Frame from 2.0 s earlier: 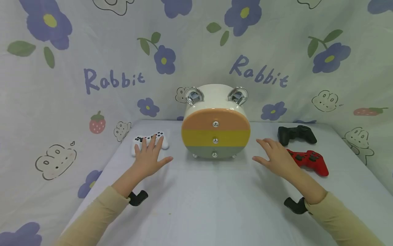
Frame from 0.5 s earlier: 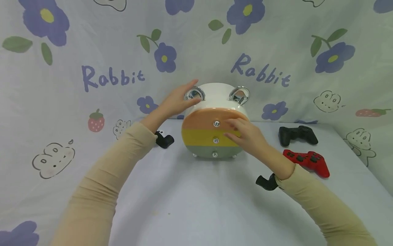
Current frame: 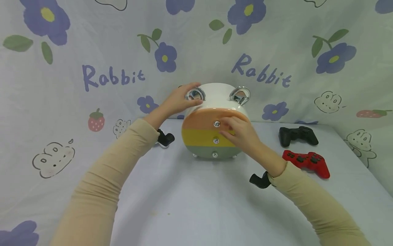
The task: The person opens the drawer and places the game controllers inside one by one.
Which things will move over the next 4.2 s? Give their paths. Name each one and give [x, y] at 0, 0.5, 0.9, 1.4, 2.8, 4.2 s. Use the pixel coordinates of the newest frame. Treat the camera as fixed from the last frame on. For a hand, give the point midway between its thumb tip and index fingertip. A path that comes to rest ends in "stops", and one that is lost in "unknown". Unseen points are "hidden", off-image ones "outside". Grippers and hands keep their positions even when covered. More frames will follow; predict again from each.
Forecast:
orange drawer: [217, 121] [217, 121] [216, 121] [217, 121] [216, 131] [216, 139]
right hand: [213, 127] [208, 126] [208, 126] [210, 125] [210, 138] [209, 158]

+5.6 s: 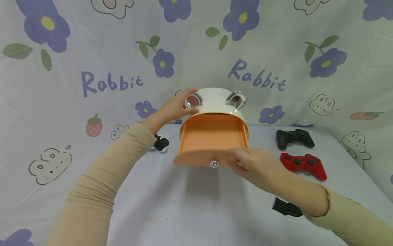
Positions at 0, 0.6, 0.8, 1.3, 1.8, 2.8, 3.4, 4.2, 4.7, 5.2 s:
red game controller: [303, 163] [303, 163] [303, 163] [303, 163] [303, 163] [301, 164] [300, 162] [304, 139] [303, 124] [292, 114]
right hand: [224, 163] [251, 145] [264, 145] [285, 143] [292, 151] [291, 165] [291, 164] [295, 142] [294, 127] [281, 116]

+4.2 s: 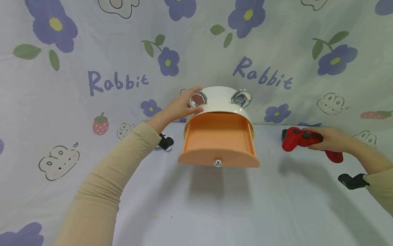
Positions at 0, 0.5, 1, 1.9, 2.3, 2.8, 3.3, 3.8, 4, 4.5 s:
red game controller: [310, 139] [308, 123] [295, 113] [251, 103] [233, 109] [223, 121] [220, 129] [219, 134] stops
right hand: [302, 142] [301, 126] [287, 115] [242, 104] [226, 110] [214, 123] [211, 130] stops

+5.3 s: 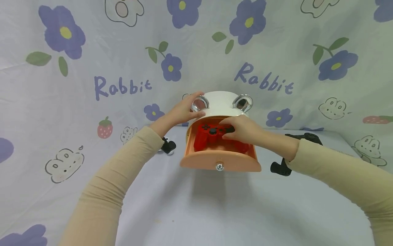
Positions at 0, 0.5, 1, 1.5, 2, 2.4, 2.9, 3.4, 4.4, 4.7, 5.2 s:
orange drawer: [220, 153] [220, 153] [220, 153] [220, 153] [219, 151] [218, 150] [218, 144] [219, 136] [220, 129] stops
right hand: [215, 132] [227, 129] [223, 167] [213, 176] [212, 170] [211, 168] [211, 158] [213, 144] [213, 135] [213, 132] [212, 132]

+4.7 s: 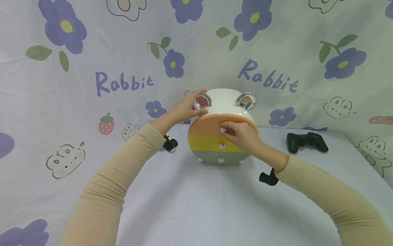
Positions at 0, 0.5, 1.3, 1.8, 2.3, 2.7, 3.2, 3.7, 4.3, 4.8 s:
yellow drawer: [222, 144] [222, 144] [222, 144] [222, 144] [222, 144] [222, 144] [221, 142] [221, 145] [222, 149] [222, 154]
right hand: [215, 131] [214, 130] [219, 131] [219, 144] [214, 149] [212, 149] [212, 148] [212, 152] [211, 161] [210, 171]

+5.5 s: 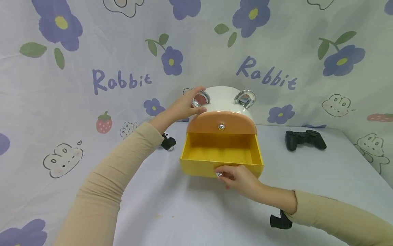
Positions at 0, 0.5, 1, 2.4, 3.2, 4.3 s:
right hand: [210, 179] [211, 186] [212, 188] [280, 108] [304, 116] unknown

